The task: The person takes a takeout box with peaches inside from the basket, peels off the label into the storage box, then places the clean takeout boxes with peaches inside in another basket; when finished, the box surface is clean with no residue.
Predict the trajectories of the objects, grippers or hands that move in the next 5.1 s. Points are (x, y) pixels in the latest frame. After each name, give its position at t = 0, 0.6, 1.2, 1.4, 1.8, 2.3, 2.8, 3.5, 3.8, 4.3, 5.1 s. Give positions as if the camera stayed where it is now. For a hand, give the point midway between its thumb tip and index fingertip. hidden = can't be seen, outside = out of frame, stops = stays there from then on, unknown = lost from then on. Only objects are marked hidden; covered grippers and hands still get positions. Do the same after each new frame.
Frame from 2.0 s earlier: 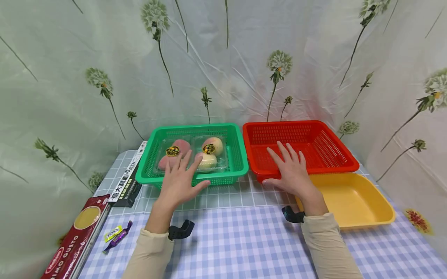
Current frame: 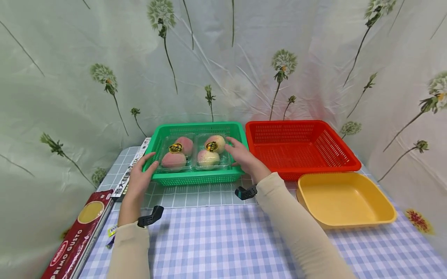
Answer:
clear plastic box of yellow-pink peaches: (212, 152) (212, 152) (213, 150) (213, 150) (213, 150) (214, 150) (215, 146) (220, 151) (225, 165) (236, 193) (243, 208)
round black and gold label: (212, 146) (212, 147) (210, 145) (209, 144) (209, 144) (212, 143) (213, 138) (223, 141) (230, 156) (241, 184) (244, 201)
right hand: (222, 141) (216, 147) (215, 144) (213, 143) (214, 143) (221, 142) (225, 137) (238, 142) (245, 156) (254, 175) (253, 187)

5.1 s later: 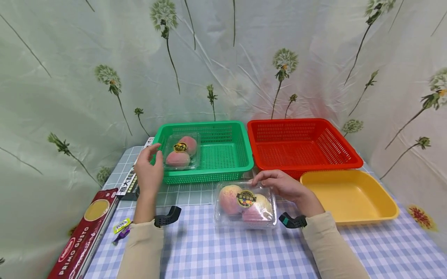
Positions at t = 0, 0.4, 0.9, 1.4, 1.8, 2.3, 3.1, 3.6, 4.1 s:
left hand: (156, 148) (199, 159) (229, 191) (230, 199) stops
right hand: (255, 185) (254, 180) (259, 181) (256, 187) (250, 192) (246, 195) (244, 197) (250, 192) (255, 188)

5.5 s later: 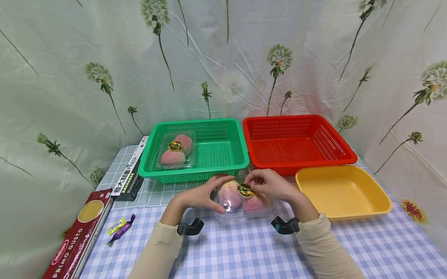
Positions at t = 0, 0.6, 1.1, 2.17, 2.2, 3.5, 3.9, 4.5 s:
round black and gold label: (246, 191) (251, 187) (278, 173) (312, 178) (312, 179) (311, 187) stops
right hand: (247, 188) (252, 181) (275, 169) (310, 179) (310, 180) (313, 182) (316, 169) (336, 142)

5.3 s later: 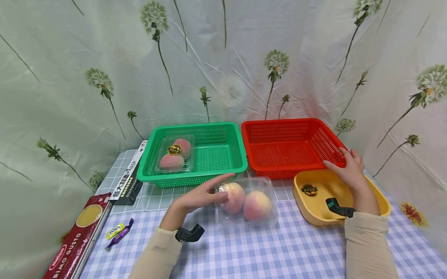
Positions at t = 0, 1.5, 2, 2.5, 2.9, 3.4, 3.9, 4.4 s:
clear plastic box of yellow-pink peaches: (244, 202) (252, 207) (262, 193) (275, 155) (283, 141) (281, 146) (284, 149) (292, 151)
left hand: (229, 187) (234, 188) (237, 175) (248, 147) (262, 135) (267, 137) (274, 146) (280, 153)

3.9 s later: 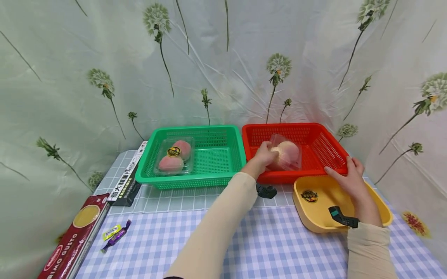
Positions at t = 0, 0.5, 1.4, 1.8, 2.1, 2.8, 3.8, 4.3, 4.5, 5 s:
clear plastic box of yellow-pink peaches: (285, 153) (292, 155) (301, 156) stops
left hand: (275, 149) (281, 157) (285, 151) (277, 171) (268, 179) (205, 160) (152, 155) (144, 158) stops
right hand: (339, 161) (339, 161) (338, 160) (337, 160) (337, 160) (338, 161) (303, 148) (252, 154) (233, 156) (204, 157)

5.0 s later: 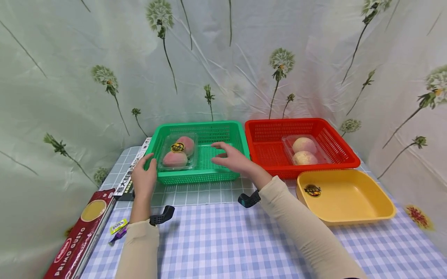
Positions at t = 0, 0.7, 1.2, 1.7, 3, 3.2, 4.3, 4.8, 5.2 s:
clear plastic box of pink peaches: (179, 152) (179, 152) (179, 152) (192, 153) (218, 151) (223, 162) (241, 203) (240, 206) (243, 201)
left hand: (149, 156) (150, 156) (150, 157) (149, 157) (147, 158) (148, 152) (223, 186) (224, 199) (226, 194)
right hand: (208, 153) (190, 154) (191, 152) (196, 151) (239, 141) (244, 149) (251, 180) stops

